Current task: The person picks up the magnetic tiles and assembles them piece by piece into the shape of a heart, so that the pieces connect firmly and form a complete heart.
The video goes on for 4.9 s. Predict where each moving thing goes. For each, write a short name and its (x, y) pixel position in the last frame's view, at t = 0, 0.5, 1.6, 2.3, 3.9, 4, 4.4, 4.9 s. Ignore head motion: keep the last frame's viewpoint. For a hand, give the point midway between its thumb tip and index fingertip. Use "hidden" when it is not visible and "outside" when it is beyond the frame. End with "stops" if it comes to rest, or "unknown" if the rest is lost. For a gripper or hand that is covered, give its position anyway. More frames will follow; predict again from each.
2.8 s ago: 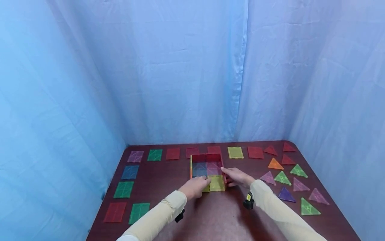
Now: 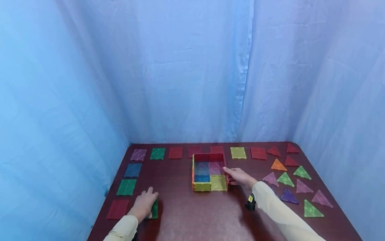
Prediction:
green square tile: hidden (205, 177) (224, 187) (223, 187) (220, 187) stops
green square tile: (126, 187) (126, 187) (126, 187) (126, 187) (128, 185) (128, 185) (128, 185) (161, 162)

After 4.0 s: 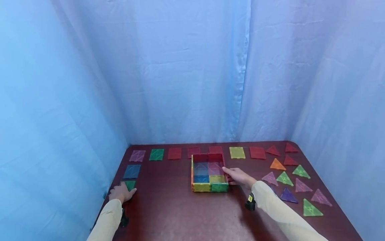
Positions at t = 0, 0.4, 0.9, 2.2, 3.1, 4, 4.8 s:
green square tile: (127, 186) (127, 187) (160, 162) (202, 161) stops
red square tile: (117, 211) (117, 211) (117, 211) (117, 211) (117, 211) (117, 211) (125, 203)
left hand: (133, 185) (134, 190) (164, 162) (207, 161) (201, 160) (129, 198) (130, 202)

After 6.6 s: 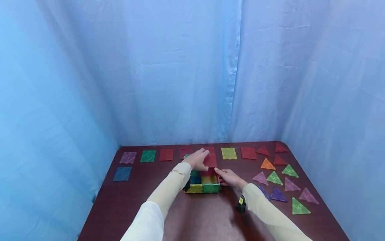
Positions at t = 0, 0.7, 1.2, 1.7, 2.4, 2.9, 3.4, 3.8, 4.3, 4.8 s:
multicolored magnetic tile box: (203, 175) (203, 175) (203, 175) (203, 175) (203, 175) (203, 175) (203, 175) (203, 175) (194, 174) (189, 175)
yellow square tile: (194, 189) (194, 189) (194, 189) (194, 189) (194, 189) (194, 189) (194, 189) (194, 189) (187, 189) (181, 191)
green square tile: (211, 188) (211, 188) (211, 188) (211, 188) (211, 188) (211, 188) (211, 188) (211, 188) (205, 188) (198, 189)
green square tile: (188, 157) (188, 157) (188, 157) (188, 157) (188, 157) (188, 157) (188, 157) (188, 157) (185, 161) (179, 162)
red square tile: (209, 159) (209, 160) (209, 160) (209, 160) (209, 160) (209, 160) (209, 160) (209, 160) (202, 160) (195, 162)
blue square tile: (122, 174) (122, 174) (122, 174) (122, 174) (123, 174) (123, 175) (126, 178) (141, 174) (178, 172) (179, 178)
left hand: (212, 162) (209, 162) (209, 162) (205, 162) (135, 168) (130, 177) (131, 179) (145, 173) (181, 172) (182, 178)
right hand: (218, 172) (218, 171) (218, 172) (219, 172) (219, 172) (218, 171) (218, 168) (219, 167) (212, 167) (206, 167)

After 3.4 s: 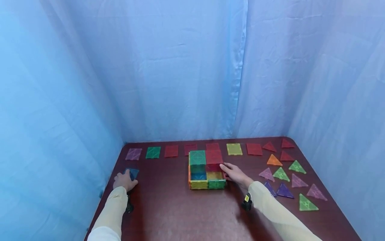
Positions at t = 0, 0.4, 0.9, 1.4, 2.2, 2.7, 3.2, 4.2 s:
multicolored magnetic tile box: (206, 170) (206, 170) (200, 170) (194, 172) stops
yellow square tile: (199, 184) (199, 184) (192, 185) (187, 187) stops
green square tile: (217, 184) (217, 184) (210, 185) (204, 186) stops
green square tile: (197, 157) (197, 157) (190, 157) (185, 159) stops
red square tile: (214, 157) (214, 157) (207, 157) (201, 158) stops
blue square tile: (132, 174) (147, 170) (183, 168) (184, 174) stops
purple square tile: (134, 154) (134, 154) (134, 154) (134, 154) (134, 154) (134, 154) (134, 154) (148, 175)
left hand: (137, 175) (150, 170) (186, 169) (187, 175) (187, 176) (174, 165) (144, 159) (154, 177)
right hand: (224, 164) (224, 163) (217, 163) (211, 164) stops

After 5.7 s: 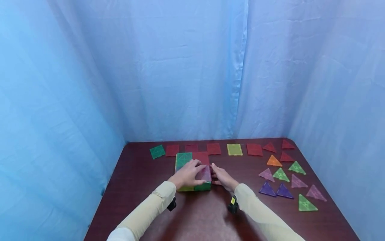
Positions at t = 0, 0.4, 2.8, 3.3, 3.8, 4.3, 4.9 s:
multicolored magnetic tile box: (193, 172) (193, 172) hidden (133, 182) stops
yellow square tile: (186, 189) (186, 189) hidden (123, 200) stops
green square tile: (202, 187) (202, 187) hidden (141, 197) stops
green square tile: (183, 159) (183, 159) hidden (125, 170) stops
red square tile: (201, 157) (201, 157) hidden (142, 167) stops
purple square tile: (203, 173) (202, 173) hidden (140, 184) stops
pink triangle tile: (266, 175) (266, 175) (234, 168) (201, 169) (202, 169) (199, 171) (200, 171)
orange triangle tile: (274, 161) (274, 161) (274, 161) (274, 161) (274, 160) (259, 162) (217, 169)
left hand: (209, 172) (199, 166) unknown
right hand: (212, 165) (212, 165) (234, 172) (208, 173) (260, 161) (255, 170) (219, 179)

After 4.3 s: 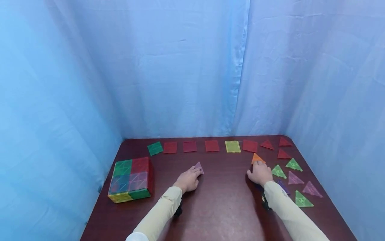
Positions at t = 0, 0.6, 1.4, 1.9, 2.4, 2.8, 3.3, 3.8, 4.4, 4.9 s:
pink triangle tile: (198, 169) (199, 169) (199, 168) (196, 167) (196, 167) (196, 167) (196, 167) (197, 168) (196, 168) (198, 157)
orange triangle tile: (257, 159) (216, 166) (206, 166) (203, 165) (203, 165) (203, 165) (203, 165) (202, 165) (202, 165) (204, 156)
light green triangle tile: (279, 171) (279, 171) (279, 171) (279, 171) (277, 170) (262, 165) (226, 164) (210, 168) (210, 168) (211, 157)
left hand: (202, 175) (204, 174) (206, 175) (202, 174) (202, 174) (202, 174) (202, 174) (198, 169) (198, 167) (199, 155)
right hand: (253, 167) (217, 176) (210, 175) (247, 162) (271, 177) (262, 173) (229, 172) (215, 168) (215, 168) (216, 155)

